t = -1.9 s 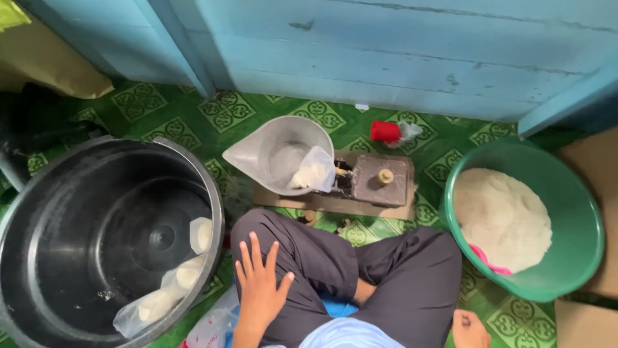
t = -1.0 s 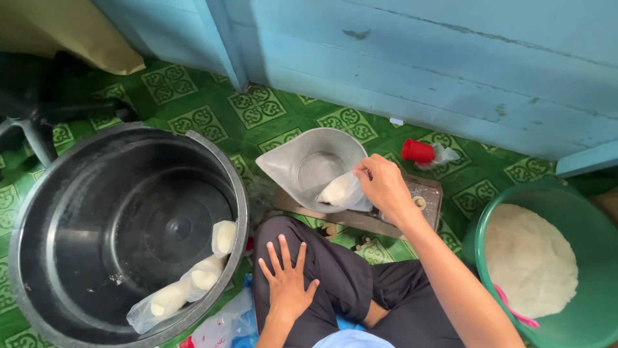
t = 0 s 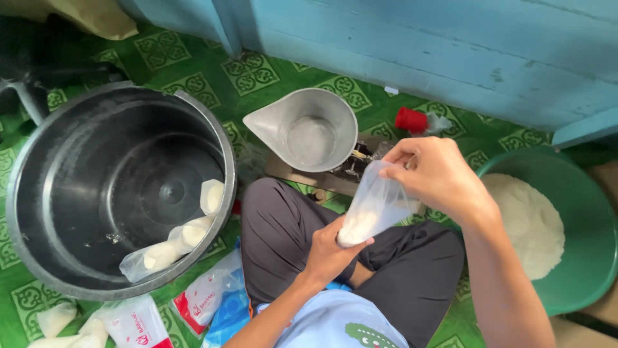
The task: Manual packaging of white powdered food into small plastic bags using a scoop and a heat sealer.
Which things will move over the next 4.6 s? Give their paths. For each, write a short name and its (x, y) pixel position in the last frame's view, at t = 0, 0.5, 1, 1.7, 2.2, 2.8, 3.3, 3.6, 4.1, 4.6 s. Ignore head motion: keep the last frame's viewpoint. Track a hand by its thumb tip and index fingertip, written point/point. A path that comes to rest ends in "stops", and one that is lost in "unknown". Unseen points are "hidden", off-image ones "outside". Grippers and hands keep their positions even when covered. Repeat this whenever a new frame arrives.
small clear plastic bag of white powder: (373, 205) (360, 210) (342, 152) (339, 150) (339, 151) (336, 153) (347, 143) stops
pink plastic spoon: (492, 265) (492, 265) (492, 265) (492, 265) (492, 265) (492, 265) (492, 265) (492, 265) (492, 265) (504, 252)
left hand: (374, 244)/(358, 215) (358, 227)/(335, 187) (354, 160)/(328, 124) (321, 149)/(325, 129) (325, 152)/(324, 135) (330, 153)/(324, 135) (337, 197)/(328, 189) (357, 264)/(358, 257) (363, 272)/(357, 273) (435, 313)/(429, 302)
right hand: (389, 173)/(390, 170) (375, 191)/(368, 185) (361, 124)/(356, 116) (350, 137)/(347, 131) (343, 145)/(346, 129) (353, 147)/(353, 142) (399, 187)/(399, 187) (440, 235)/(435, 231) (505, 278)/(505, 290) (521, 258)/(520, 249)

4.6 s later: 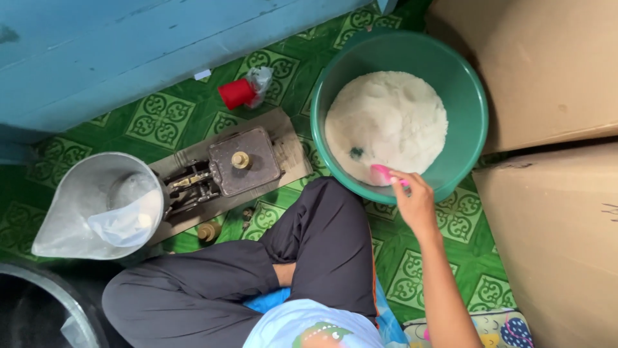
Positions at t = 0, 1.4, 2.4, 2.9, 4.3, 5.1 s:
pink plastic spoon: (388, 175) (397, 157) (407, 156) (416, 158) (211, 220) (159, 223)
left hand: (329, 308)/(325, 295) (304, 315)/(300, 274) (277, 309)/(256, 287) (280, 301)/(259, 281) (294, 296)/(286, 282) (273, 310)/(272, 295)
right hand: (394, 181)/(389, 172) (402, 155)/(406, 151) (433, 161)/(433, 152) (455, 168)/(454, 159) (204, 240)/(202, 223) (122, 255)/(123, 241)

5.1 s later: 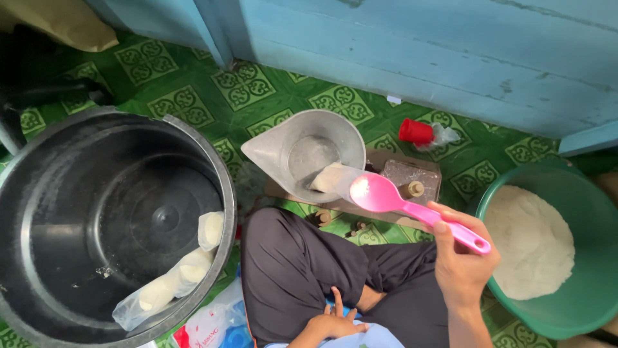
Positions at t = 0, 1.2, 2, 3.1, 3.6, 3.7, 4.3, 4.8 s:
pink plastic spoon: (410, 208) (431, 213) (569, 273) (549, 264) (568, 278) (571, 279) (545, 256) (454, 235)
left hand: (364, 325)/(352, 310) (368, 324)/(356, 308) (366, 322)/(352, 302) (355, 319)/(345, 308) (355, 317)/(344, 306) (356, 317)/(346, 306) (372, 321)/(356, 305) (378, 323)/(360, 306)
right hand: (435, 224)/(444, 215) (447, 223)/(457, 217) (598, 302)/(588, 291) (568, 278)/(561, 270) (612, 322)/(600, 309) (616, 324)/(605, 311) (614, 300)/(601, 286) (523, 259)/(507, 246)

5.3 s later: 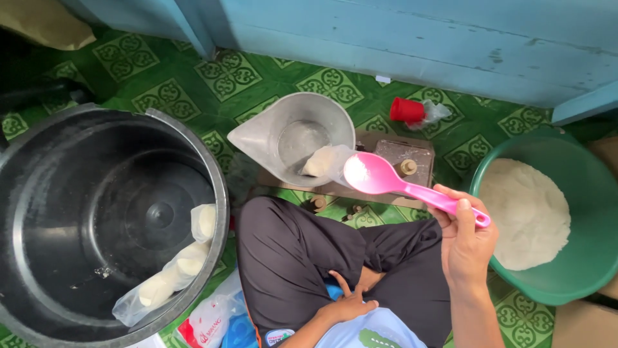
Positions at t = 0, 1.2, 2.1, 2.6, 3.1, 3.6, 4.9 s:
pink plastic spoon: (410, 189) (438, 189) (534, 248) (513, 233) (534, 236) (555, 250) (472, 215)
right hand: (466, 203)/(452, 194) (489, 216)/(486, 205) (551, 261)/(554, 254) (522, 248)/(519, 244) (541, 256)/(544, 247) (556, 278)/(565, 270) (504, 244)/(511, 226)

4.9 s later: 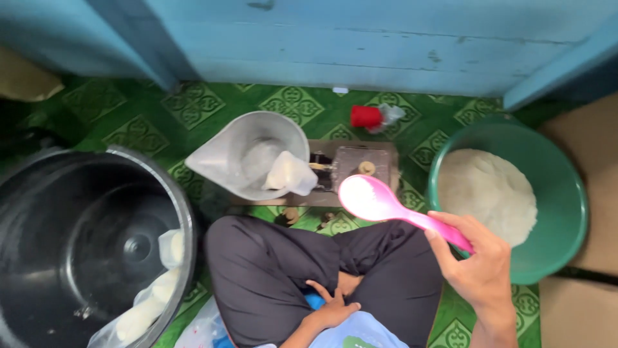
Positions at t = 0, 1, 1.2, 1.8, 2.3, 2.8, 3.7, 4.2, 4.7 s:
pink plastic spoon: (401, 212) (301, 190) (293, 183) (381, 183) (517, 208) (493, 227) (497, 217) (518, 225) (510, 220)
left hand: (356, 305)/(337, 291) (349, 309)/(340, 298) (349, 308)/(340, 298) (353, 306)/(343, 295) (351, 303)/(334, 288) (339, 280)/(338, 275) (339, 281)/(340, 277) stops
right hand: (432, 235)/(434, 217) (329, 207)/(320, 191) (321, 202)/(311, 192) (406, 212)/(414, 190) (528, 237)/(539, 228) (503, 240)/(506, 234) (505, 236)/(507, 226) (519, 252)/(528, 244) (522, 248)/(530, 235)

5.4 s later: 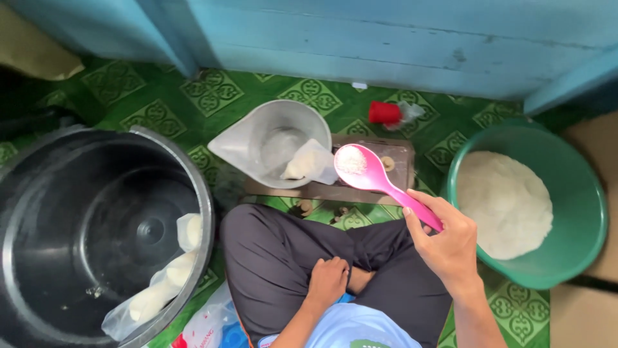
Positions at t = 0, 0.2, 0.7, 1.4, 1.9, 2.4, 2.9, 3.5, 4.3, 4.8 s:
pink plastic spoon: (388, 188) (368, 185) (335, 178) (350, 181) (465, 192) (507, 224) (482, 223) (500, 214) (507, 214) (474, 204)
left hand: (344, 272)/(345, 271) (342, 273)/(343, 271) (338, 271)/(339, 271) (340, 269)/(340, 269) (346, 268)/(348, 266) stops
right hand: (410, 214)/(412, 194) (389, 211)/(391, 190) (358, 201)/(352, 183) (371, 205)/(371, 184) (481, 222)/(487, 206) (515, 243)/(518, 237) (490, 237)/(486, 232) (506, 233)/(505, 225) (510, 239)/(513, 229) (491, 232)/(494, 217)

